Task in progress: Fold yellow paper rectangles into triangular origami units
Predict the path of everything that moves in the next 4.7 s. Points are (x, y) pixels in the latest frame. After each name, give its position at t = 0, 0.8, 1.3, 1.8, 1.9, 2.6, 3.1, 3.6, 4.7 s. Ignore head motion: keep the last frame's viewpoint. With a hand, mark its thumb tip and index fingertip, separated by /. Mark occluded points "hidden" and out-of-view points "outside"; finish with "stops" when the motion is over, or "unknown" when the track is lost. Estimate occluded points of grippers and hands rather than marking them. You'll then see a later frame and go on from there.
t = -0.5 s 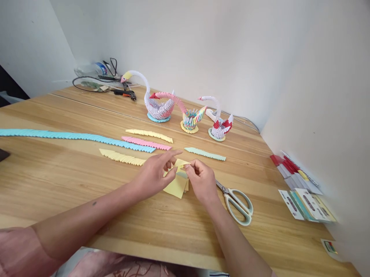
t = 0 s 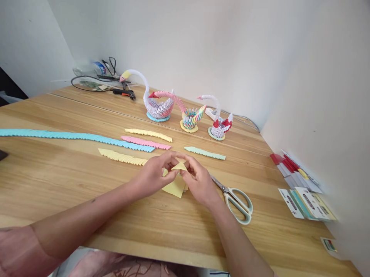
left hand: (178, 169)/(184, 157) (180, 166)/(180, 171) (180, 163)/(175, 172) (181, 164)/(177, 173) (182, 164)/(177, 173) (178, 166)/(173, 174) (176, 170)/(171, 171) (179, 171)/(174, 175) (177, 161)/(174, 167)
right hand: (182, 170)/(178, 155) (181, 167)/(180, 158) (183, 163)/(178, 160) (184, 163)/(179, 160) (183, 163)/(179, 160) (181, 165)/(177, 161) (179, 167)/(175, 163) (183, 165)/(179, 161) (180, 167)/(174, 166)

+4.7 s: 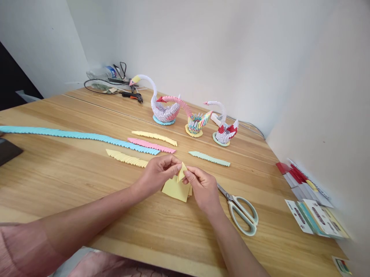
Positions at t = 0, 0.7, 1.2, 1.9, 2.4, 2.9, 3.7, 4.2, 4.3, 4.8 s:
left hand: (182, 165)/(179, 171) (187, 171)/(182, 174) (184, 165)/(181, 172) (184, 171)/(186, 172) (182, 173)/(184, 169) (183, 174)/(186, 170) (185, 172)/(185, 176) (185, 169)/(184, 172) (185, 171)/(184, 172) (182, 168)/(187, 171)
right hand: (185, 171)/(179, 170) (188, 168)/(186, 169) (187, 173)/(183, 171) (189, 173)/(186, 170) (188, 175)/(187, 173) (188, 174)/(187, 176) (192, 171)/(188, 171) (190, 172)/(188, 170) (192, 172)/(187, 171) (194, 174)/(185, 172)

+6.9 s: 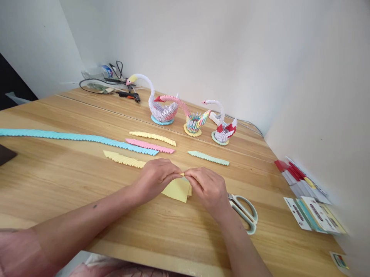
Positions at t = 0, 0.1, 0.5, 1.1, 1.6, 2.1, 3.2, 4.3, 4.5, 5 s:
long chain of yellow origami units: (131, 162) (131, 162) (131, 162) (131, 162) (131, 162) (131, 162) (131, 162) (162, 174) (160, 173) (162, 176)
left hand: (182, 173)/(180, 176) (182, 172)/(180, 176) (184, 178)/(193, 176) (183, 171)/(185, 168) (182, 170)/(183, 170) (184, 175)/(186, 176) (180, 169)/(178, 174) (163, 179)/(169, 176) (162, 180)/(167, 177) (163, 181)/(169, 179)
right hand: (189, 177)/(185, 177) (189, 176)/(185, 177) (189, 179)/(191, 185) (191, 173)/(189, 178) (191, 176)/(185, 177) (192, 179)/(188, 183) (191, 174)/(189, 176) (187, 177)/(185, 181) (187, 177)/(185, 178) (186, 179)/(182, 181)

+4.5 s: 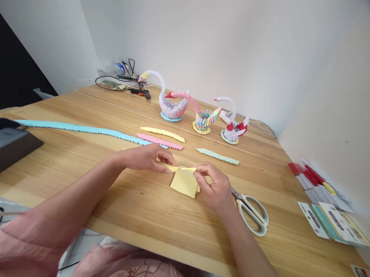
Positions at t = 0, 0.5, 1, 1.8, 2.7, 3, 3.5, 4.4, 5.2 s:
small yellow folded paper triangle: (190, 169) (189, 172) (181, 176) (184, 169) (182, 174) (182, 173) (195, 166) (193, 167) (185, 164)
long chain of yellow origami units: (170, 167) (172, 169) (173, 173) (165, 162) (168, 169) (168, 168) (169, 158) (169, 160) (171, 163)
left hand: (172, 173)/(177, 171) (173, 174)/(179, 174) (174, 178)/(180, 178) (178, 171)/(184, 165) (180, 176)/(184, 176) (179, 174)/(182, 174) (181, 168)/(185, 159) (183, 169)/(187, 162) (183, 167)/(186, 163)
right hand: (197, 172)/(195, 173) (196, 174)/(192, 175) (191, 180)/(181, 179) (195, 171)/(190, 168) (192, 178)/(186, 178) (192, 178)/(188, 179) (198, 169)/(200, 174) (196, 170)/(198, 176) (202, 164)/(200, 167)

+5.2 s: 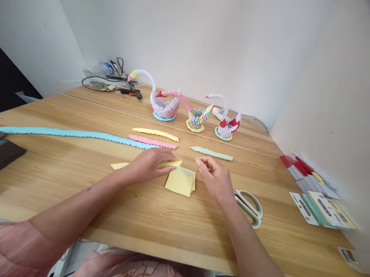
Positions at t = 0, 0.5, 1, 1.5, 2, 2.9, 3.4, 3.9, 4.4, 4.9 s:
small yellow folded paper triangle: (179, 163) (170, 161) (167, 162) hidden hidden hidden hidden hidden hidden hidden
long chain of yellow origami units: (162, 164) (154, 161) (122, 152) (134, 153) stops
yellow paper rectangle: (179, 182) (178, 183) (179, 179) (183, 169) (185, 169) (181, 161) (186, 161) (186, 164) stops
left hand: (176, 167)/(180, 163) (167, 165)/(170, 161) (164, 165)/(169, 158) (179, 170)/(173, 174) (179, 165)/(168, 172) (176, 154)/(169, 163) (186, 171)/(185, 167) (184, 166)/(178, 174) (185, 167)/(178, 178) (185, 167)/(178, 179)
right hand: (195, 162)/(193, 165) (176, 203)/(173, 173) (181, 187)/(176, 173) (187, 172)/(186, 176) (186, 172)/(201, 181) (199, 164)/(196, 155) (195, 164)/(198, 161) (194, 164)/(192, 165) (194, 163)/(194, 168) (195, 163)/(195, 168)

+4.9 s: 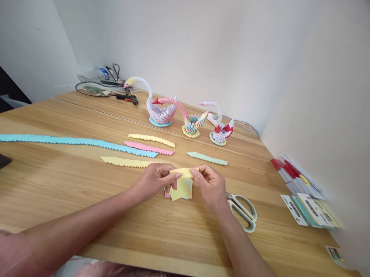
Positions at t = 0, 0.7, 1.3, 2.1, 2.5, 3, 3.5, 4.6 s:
left hand: (183, 175)/(175, 186) (183, 174)/(174, 184) (181, 172)/(172, 183) (176, 159)/(178, 175) (179, 169)/(173, 181) (181, 177)/(182, 188) (184, 178)/(182, 189) (181, 175)/(179, 185)
right hand: (192, 170)/(192, 175) (183, 176)/(186, 166) (191, 169)/(189, 170) (194, 174)/(185, 170) (185, 178)/(178, 177) (186, 174)/(187, 181) (185, 175)/(187, 180) (186, 175)/(185, 169)

